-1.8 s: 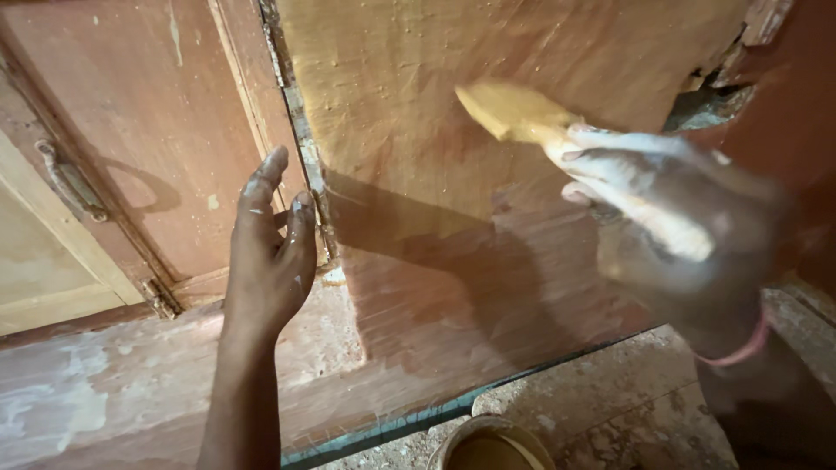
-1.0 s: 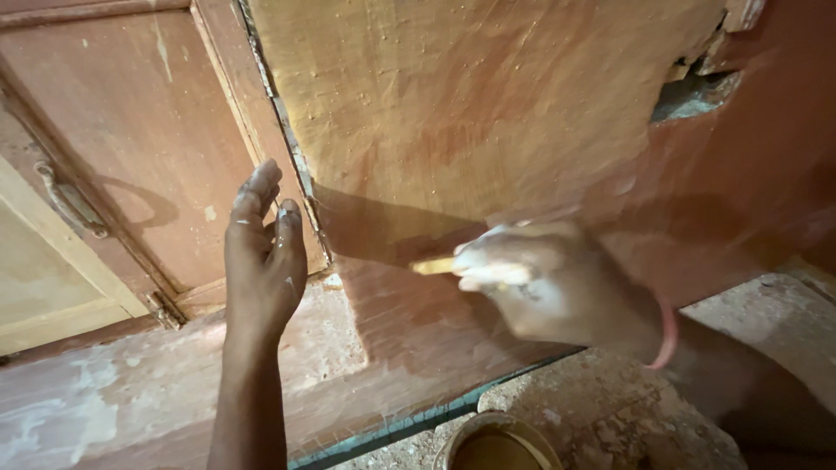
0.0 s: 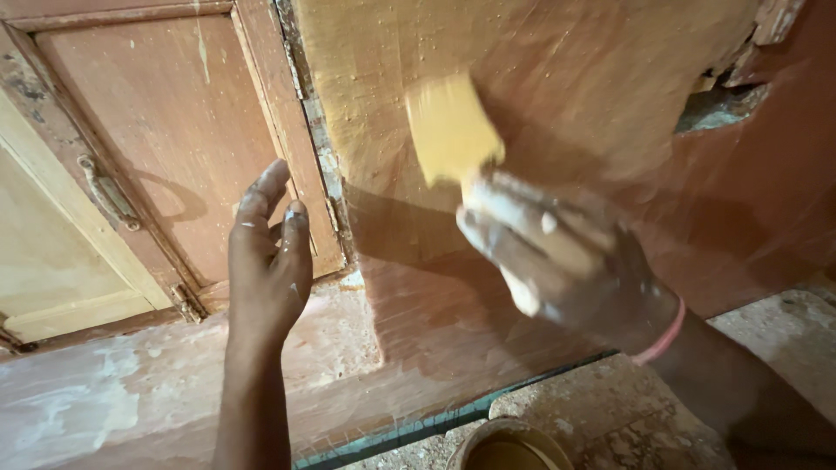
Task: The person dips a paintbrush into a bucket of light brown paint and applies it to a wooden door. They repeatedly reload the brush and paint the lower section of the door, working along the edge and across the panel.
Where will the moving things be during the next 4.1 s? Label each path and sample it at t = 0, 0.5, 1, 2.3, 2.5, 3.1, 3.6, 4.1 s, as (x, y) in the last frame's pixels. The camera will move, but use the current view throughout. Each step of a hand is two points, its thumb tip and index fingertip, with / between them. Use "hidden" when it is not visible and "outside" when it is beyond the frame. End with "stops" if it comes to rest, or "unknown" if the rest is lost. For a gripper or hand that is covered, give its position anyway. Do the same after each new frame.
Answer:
wide paintbrush coated in yellow-brown paint: (468, 167) (465, 153) (435, 262) (409, 74) (387, 100) (455, 113) (506, 56) (549, 12)
left hand: (296, 207)/(278, 168) (301, 208)/(282, 168) (298, 209)/(281, 171) (305, 210)/(290, 172) (303, 209)/(286, 171) (311, 210)/(297, 169) (314, 209)/(307, 162) (323, 205)/(314, 160)
right hand: (489, 230)/(476, 212) (499, 214)/(483, 207) (451, 296)/(430, 276) (438, 163)/(416, 153) (425, 177)/(410, 170) (493, 158)/(471, 156) (560, 111)/(535, 99) (594, 95)/(571, 71)

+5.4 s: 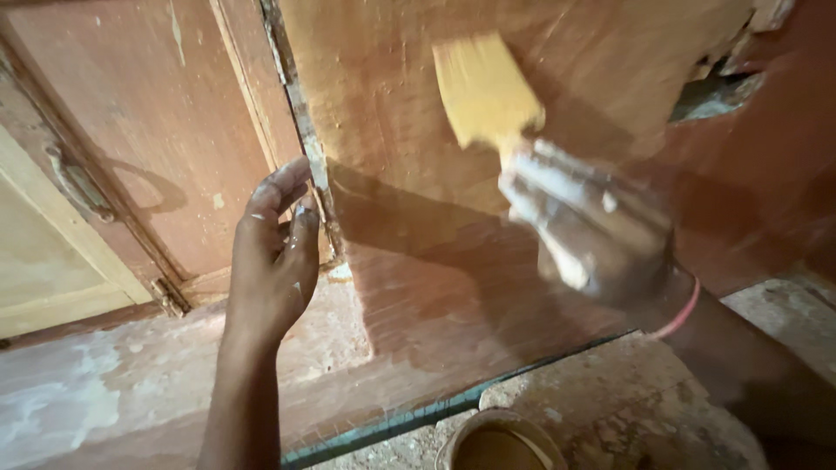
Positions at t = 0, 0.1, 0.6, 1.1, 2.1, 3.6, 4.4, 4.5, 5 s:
wide paintbrush coated in yellow-brown paint: (504, 131) (498, 209) (505, 462) (503, 449) (554, 402) (573, 396) (564, 380) (556, 378) (561, 417)
small paint bucket with handle: (502, 449) (502, 449) (502, 449) (502, 449) (505, 433) (504, 429) stops
left hand: (311, 205)/(308, 164) (316, 216)/(313, 177) (437, 453)/(414, 428) (451, 468)/(425, 435) (451, 462)/(446, 453) (446, 458)/(444, 451) stops
right hand: (524, 204)/(515, 191) (512, 263)/(505, 254) outside/(507, 466) (530, 457)/(525, 462) (580, 360)/(571, 367) (588, 369)/(566, 348) (593, 347)/(573, 330) (584, 350)/(571, 338) (595, 395)/(589, 384)

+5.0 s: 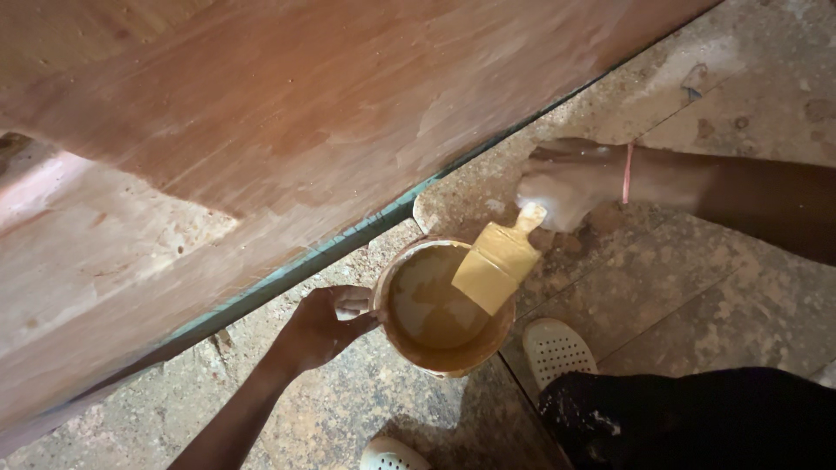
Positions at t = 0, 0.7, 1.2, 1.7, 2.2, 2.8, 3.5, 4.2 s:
wide paintbrush coated in yellow-brown paint: (509, 248) (521, 213) (495, 242) (511, 213) (497, 242) (509, 220) (499, 181) (479, 290)
right hand: (551, 220)/(544, 206) (560, 192)/(555, 166) (534, 213)/(528, 196) (551, 191)/(543, 171) (535, 217)/(532, 197) (537, 212)/(535, 180) (521, 199)/(527, 196) (516, 282)/(498, 256)

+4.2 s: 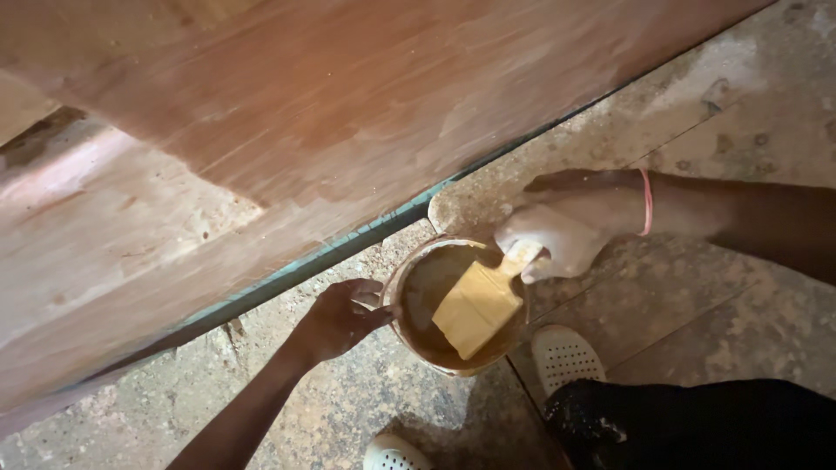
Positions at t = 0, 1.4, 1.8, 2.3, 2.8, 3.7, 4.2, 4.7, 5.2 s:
wide paintbrush coated in yellow-brown paint: (494, 287) (467, 228) (390, 254) (380, 239) (453, 208) (379, 235) (484, 205) (375, 263) (409, 227)
small paint bucket with handle: (457, 305) (359, 363) (290, 385) (256, 403) stops
left hand: (396, 313)/(384, 297) (356, 349)/(348, 342) (279, 362)/(269, 388) (242, 313)/(219, 295) (299, 297)/(276, 262) (319, 299)/(295, 264) (317, 304)/(295, 263) (332, 309)/(299, 264) (330, 307)/(296, 262)
right hand: (532, 280)/(514, 254) (496, 235)/(498, 244) (414, 265)/(413, 280) (398, 250)/(400, 268) (474, 226)/(461, 241) (402, 251)/(405, 262) (498, 229)/(488, 243) (406, 282)/(400, 279) (430, 246)/(428, 254)

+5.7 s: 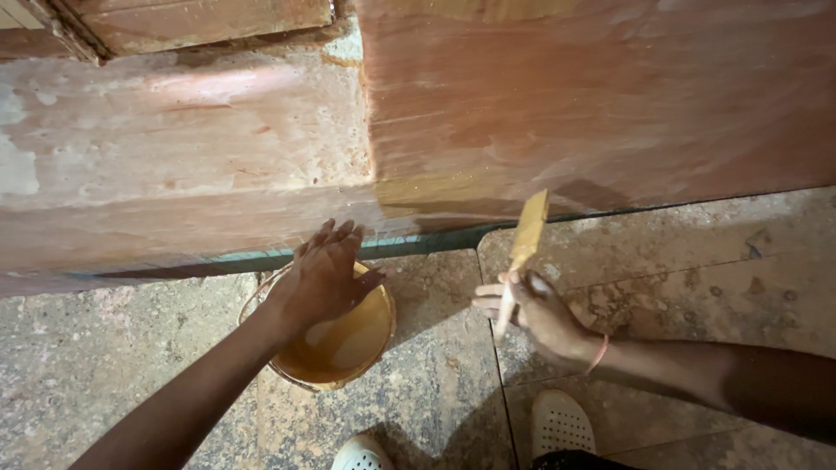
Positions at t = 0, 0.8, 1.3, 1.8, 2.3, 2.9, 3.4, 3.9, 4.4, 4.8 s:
wide paintbrush coated in yellow-brown paint: (524, 251) (419, 231) (429, 214) (409, 238) (462, 242) (463, 262) (346, 326) (363, 318) (420, 308) (426, 297)
left hand: (380, 277)/(359, 227) (369, 254)/(355, 227) (371, 257)/(356, 230) (371, 257)/(358, 231) (369, 258)/(357, 229) (334, 267)/(310, 243) (276, 296)/(269, 285) (269, 285)/(266, 281) (267, 272)/(257, 268) (260, 286)/(251, 291)
right hand: (512, 275)/(493, 279) (435, 258)/(415, 271) (449, 235)/(434, 248) (436, 263)/(421, 273) (479, 274)/(462, 285) (484, 286)/(473, 304) (390, 309)/(382, 299) (386, 304)/(378, 298) (471, 309)/(447, 293) (486, 287)/(465, 272)

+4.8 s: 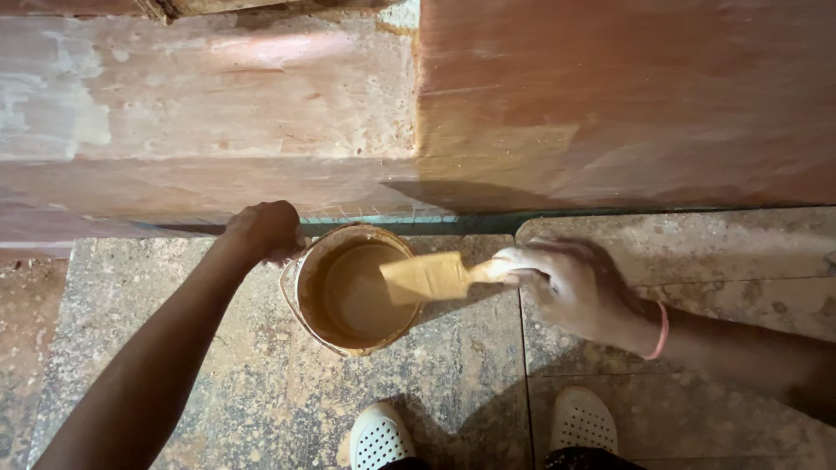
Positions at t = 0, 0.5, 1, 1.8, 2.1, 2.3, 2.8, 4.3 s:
wide paintbrush coated in yellow-brown paint: (455, 275) (483, 285) (504, 269) (468, 222) (476, 207) (513, 204) (463, 198) (587, 252)
left hand: (293, 247)/(285, 252) (301, 252)/(293, 257) (337, 217)/(313, 228) (410, 223)/(394, 157) (405, 221)/(395, 158) (404, 215)/(394, 148) stops
right hand: (518, 272)/(498, 255) (527, 292)/(515, 281) (545, 290)/(543, 295) (491, 247)/(479, 250) (501, 227)/(487, 231) (538, 232)/(519, 233) (500, 228)/(485, 233) (588, 279)/(571, 259)

